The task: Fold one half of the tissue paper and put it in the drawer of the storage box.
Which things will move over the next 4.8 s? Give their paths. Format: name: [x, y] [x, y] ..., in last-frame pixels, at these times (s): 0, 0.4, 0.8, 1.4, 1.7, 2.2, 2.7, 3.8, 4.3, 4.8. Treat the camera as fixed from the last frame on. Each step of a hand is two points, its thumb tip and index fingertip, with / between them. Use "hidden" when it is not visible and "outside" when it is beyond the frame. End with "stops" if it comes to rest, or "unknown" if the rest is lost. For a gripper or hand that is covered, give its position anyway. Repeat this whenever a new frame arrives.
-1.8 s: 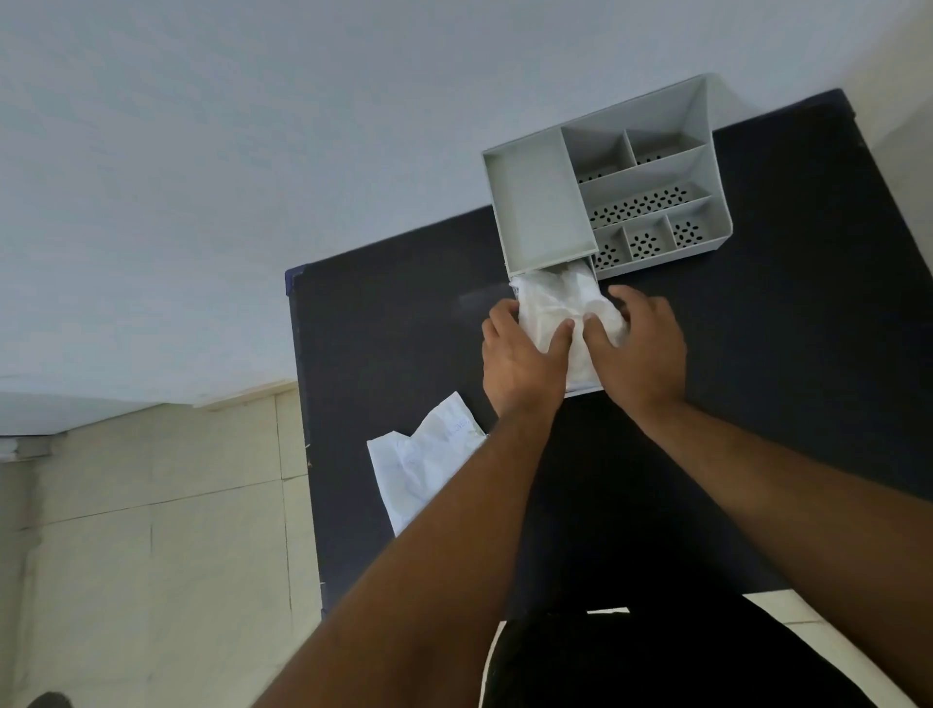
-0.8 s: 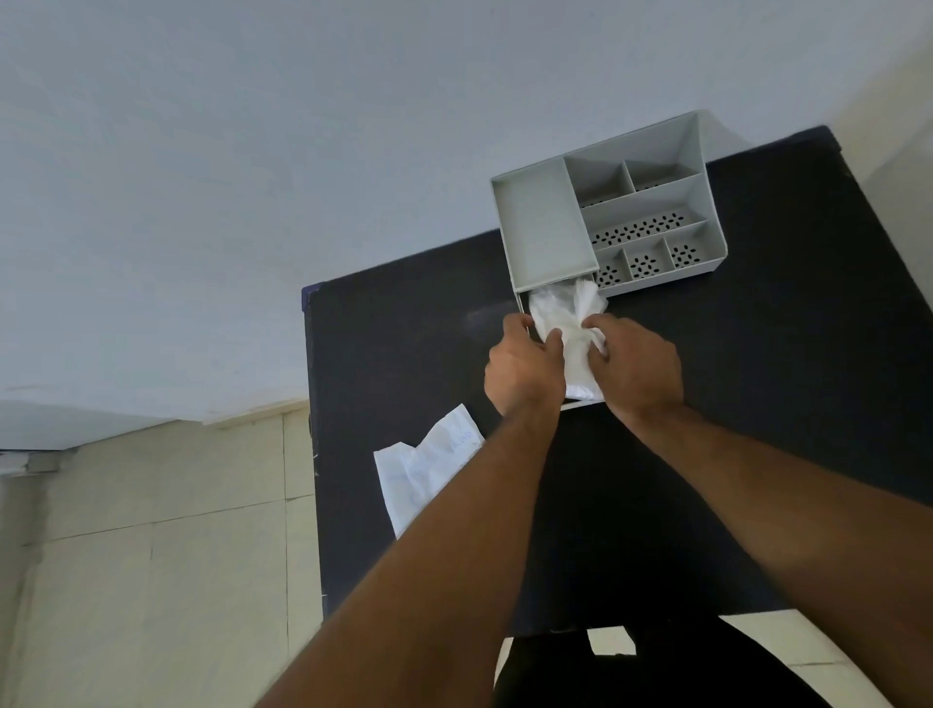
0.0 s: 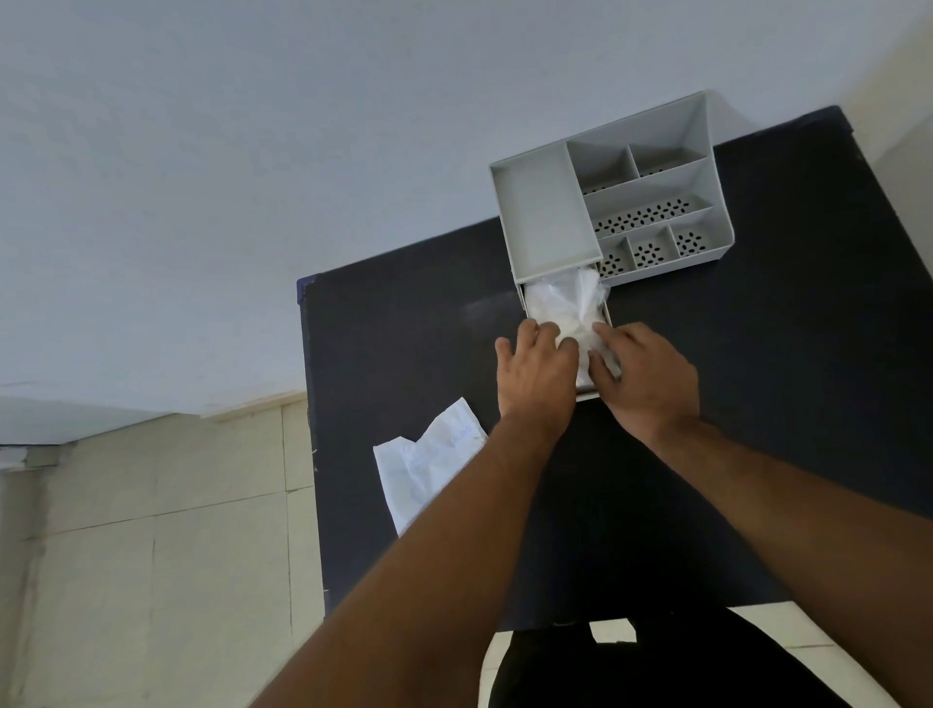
folded white tissue half: [570, 318] [566, 311] [559, 313] [564, 320] [561, 322] [559, 313] [552, 296] [563, 293] [555, 294] [551, 284]
grey storage box drawer: [586, 394] [586, 394] [586, 394] [586, 394] [586, 394] [571, 373] [562, 356] [561, 333] [562, 327] [562, 315]
left hand: [558, 372]/[562, 354] [569, 363]/[567, 357] [589, 402]/[571, 337] [573, 403]/[551, 304] [571, 397]/[550, 301] [562, 378]/[547, 301] [558, 357]/[551, 312] [554, 356]/[547, 300] [537, 351]/[537, 330] [542, 323]/[544, 301]
right hand: [593, 355]/[598, 328] [593, 346]/[598, 298] [584, 349]/[579, 289] [574, 346]/[574, 286] [575, 346]/[568, 287] [562, 334]/[556, 278] [564, 339]/[562, 295] [557, 368]/[562, 312] [576, 328]/[567, 294] [571, 317]/[560, 283]

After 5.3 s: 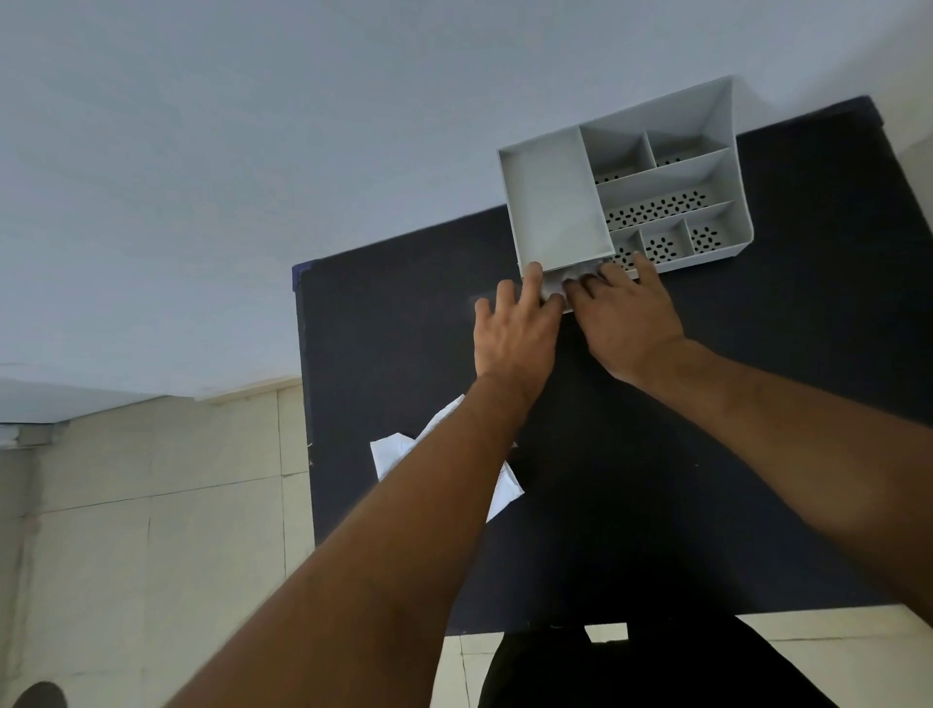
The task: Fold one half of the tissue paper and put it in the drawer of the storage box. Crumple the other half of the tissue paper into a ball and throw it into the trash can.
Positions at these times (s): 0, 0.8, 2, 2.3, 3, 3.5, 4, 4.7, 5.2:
grey storage box drawer: [567, 307] [560, 292] [563, 280] [563, 280] [563, 280] hidden hidden hidden hidden
creased white tissue half: [503, 491] [503, 491] [422, 485] [428, 517] [343, 651] outside outside [133, 529] [226, 429]
left hand: [539, 330]/[550, 297] [533, 302]/[538, 261] [435, 521]/[399, 477] [445, 525]/[418, 485] [348, 595]/[342, 594] outside outside [98, 539]/[111, 520] [178, 457]/[187, 432]
right hand: [582, 318]/[574, 282] [591, 297]/[577, 266] [453, 513]/[417, 454] [427, 504]/[426, 487] [349, 634]/[323, 573] outside outside [162, 526]/[158, 511] [225, 443]/[241, 427]

